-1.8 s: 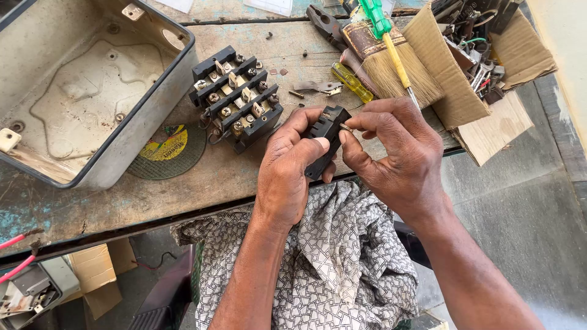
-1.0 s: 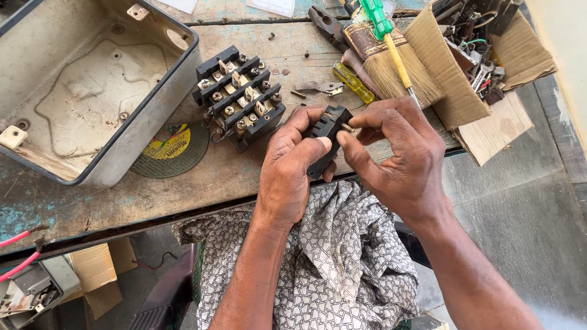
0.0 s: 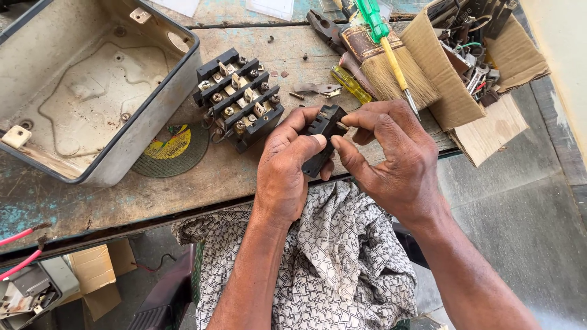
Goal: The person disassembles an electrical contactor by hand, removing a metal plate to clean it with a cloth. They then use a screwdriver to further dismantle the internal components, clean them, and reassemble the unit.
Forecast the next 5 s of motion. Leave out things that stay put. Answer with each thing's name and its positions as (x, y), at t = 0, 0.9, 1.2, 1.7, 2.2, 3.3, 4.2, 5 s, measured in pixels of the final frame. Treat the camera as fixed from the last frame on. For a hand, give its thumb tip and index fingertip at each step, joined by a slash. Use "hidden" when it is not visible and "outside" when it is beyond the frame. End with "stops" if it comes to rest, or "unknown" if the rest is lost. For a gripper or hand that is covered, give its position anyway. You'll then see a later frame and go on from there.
black plastic contactor cover: (325, 134) (331, 144) (332, 142) (337, 142) (340, 139) (304, 68) (261, 96) (253, 93)
black contactor body with terminals: (238, 99) (238, 99) (238, 99) (238, 99) (238, 99) (246, 100) (232, 110) (230, 113)
left hand: (317, 137)/(332, 115) (320, 151)/(333, 109) (322, 155)/(332, 113) (358, 162)/(345, 112) (360, 161)/(343, 97) (270, 141)/(217, 53) (286, 142)/(214, 48) (273, 143)/(219, 50)
right hand: (336, 141)/(349, 119) (348, 148)/(347, 121) (350, 152)/(348, 121) (353, 150)/(349, 112) (366, 142)/(350, 109) (305, 99)/(291, 38) (287, 98)/(236, 75) (269, 101)/(256, 43)

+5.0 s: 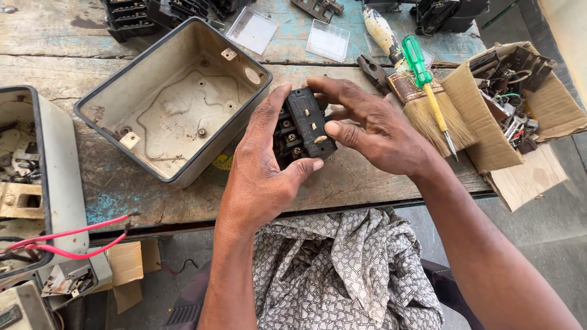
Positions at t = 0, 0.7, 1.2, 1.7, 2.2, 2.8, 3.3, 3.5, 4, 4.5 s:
black plastic contactor cover: (310, 122) (318, 131) (303, 122) (307, 122) (313, 127) (320, 131) (318, 128) (319, 127) (312, 126) (312, 126)
black contactor body with terminals: (291, 138) (298, 140) (304, 142) (308, 144) (311, 146) (320, 150) (319, 149) (321, 148) (312, 147) (312, 147)
flat metal lever plate: (367, 123) (367, 123) (367, 123) (367, 123) (367, 123) (367, 123) (369, 126) (371, 128) (391, 117) (407, 142)
left hand: (323, 165)/(287, 86) (312, 168)/(303, 119) (268, 136)/(275, 99) (273, 130)/(293, 96) (280, 121)/(300, 109) (287, 129)/(306, 119) (284, 130)/(293, 102) (293, 131)/(298, 98) (319, 141)/(318, 107) (381, 151)/(399, 117)
right hand: (325, 130)/(315, 81) (327, 133)/(323, 91) (337, 135)/(333, 94) (324, 164)/(334, 99) (343, 135)/(336, 110) (403, 110)/(393, 99) (381, 136)/(377, 123) (375, 137)/(371, 128) (384, 127)/(382, 115) (414, 143)/(401, 141)

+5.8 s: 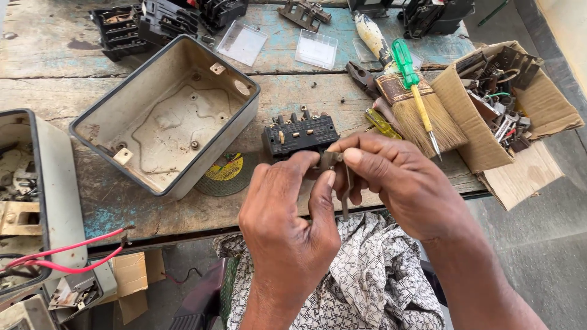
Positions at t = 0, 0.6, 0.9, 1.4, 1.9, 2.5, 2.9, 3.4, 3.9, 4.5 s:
flat metal lever plate: (339, 170) (324, 191) (328, 189) (419, 170) (338, 196) (356, 195) (353, 195) (357, 196) (358, 189) (357, 184)
patterned white cloth: (362, 275) (362, 275) (362, 275) (362, 275) (362, 275) (362, 275) (362, 275) (412, 251) (371, 270) (382, 256)
left hand: (327, 175)/(314, 155) (306, 181)/(298, 157) (317, 182)/(311, 156) (409, 165)/(401, 150) (332, 188)/(331, 167) (342, 186)/(339, 171) (344, 184)/(353, 168) (351, 184)/(358, 169) (349, 184)/(353, 175) (352, 185)/(356, 178)
right hand: (354, 156)/(330, 159) (327, 169)/(305, 174) (335, 174)/(321, 175) (462, 125)/(446, 126) (358, 228)/(360, 216) (383, 249)/(383, 230) (401, 229)/(399, 228) (420, 206)/(416, 197) (351, 221)/(359, 208) (372, 195)/(377, 195)

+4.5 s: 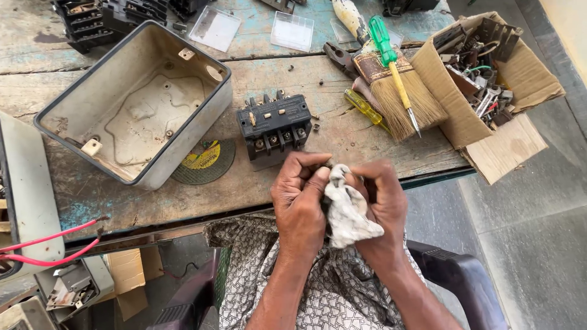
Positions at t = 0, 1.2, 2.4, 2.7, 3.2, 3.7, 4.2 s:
flat metal lever plate: (330, 167) (329, 170) hidden hidden hidden (343, 159) hidden
patterned white cloth: (345, 234) (353, 231) (356, 230) (352, 229) (353, 228) (355, 227) (346, 233)
left hand: (326, 169)/(329, 161) (323, 170)/(324, 159) (342, 181)/(350, 165) (338, 179)/(348, 159) (338, 177)/(350, 160) (334, 170)/(344, 151) (328, 172)/(341, 154)
right hand: (345, 177)/(351, 176) (341, 182)/(350, 177) (344, 147)/(351, 158) (350, 155)/(360, 158) (349, 146)/(358, 155) (367, 154)/(368, 156) (353, 170)/(346, 154)

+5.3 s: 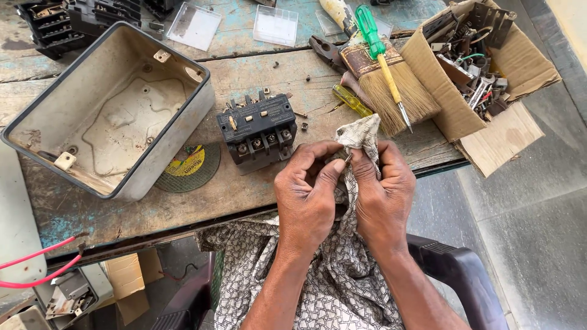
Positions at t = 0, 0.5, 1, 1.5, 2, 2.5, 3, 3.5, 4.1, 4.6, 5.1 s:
flat metal lever plate: hidden hidden (343, 147) (343, 151) (338, 149) (346, 152) (340, 149) (336, 149) (359, 177) (323, 173) (319, 180)
patterned white cloth: (345, 229) (347, 230) (356, 225) (352, 231) (356, 227) (350, 237) (348, 238) (357, 233) (360, 235) (353, 245) (304, 274)
left hand: (342, 162)/(342, 147) (341, 154)/(343, 143) (338, 148)/(338, 137) (342, 154)/(339, 146) (333, 148)/(330, 141) (343, 154)/(341, 147) (334, 153)/(333, 144) (331, 151)/(330, 143) (341, 164)/(343, 159) (312, 153)/(308, 137) (314, 166)/(312, 149)
right hand: (352, 151)/(353, 149) (349, 160)/(356, 150) (381, 163)/(376, 140) (350, 168)/(348, 169) (384, 177)/(356, 162) (344, 165)/(339, 167) (336, 162)/(337, 182) (359, 173)/(351, 184) (391, 195)/(378, 198) (343, 188)/(359, 133) (329, 165)/(325, 150)

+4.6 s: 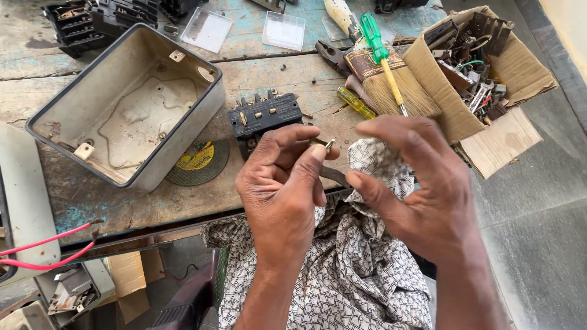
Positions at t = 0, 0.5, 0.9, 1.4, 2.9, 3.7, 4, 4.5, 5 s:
flat metal lever plate: (330, 167) (326, 173) (324, 169) (303, 169) (234, 105) (241, 101) (240, 85) (235, 83) (231, 89)
patterned white cloth: (358, 238) (310, 265) stops
green and yellow screwdriver: (386, 67) (386, 67) (386, 67) (386, 67) (386, 67) (386, 67) (386, 67) (380, 55) (384, 41)
left hand: (321, 147)/(317, 132) (322, 160)/(320, 144) (305, 167)/(312, 130) (287, 169)/(283, 162) (232, 122)/(230, 113) (236, 127)/(234, 119) (234, 129)/(232, 121) (236, 129)/(230, 123) (238, 132)/(232, 122)
right hand: (349, 182)/(366, 129) (336, 159)/(333, 145) (343, 142)/(326, 143) (325, 156)/(308, 149) (242, 105)/(239, 94) (256, 100)/(245, 81) (245, 90)/(247, 74) (381, 64)/(388, 60) (381, 57)/(387, 66)

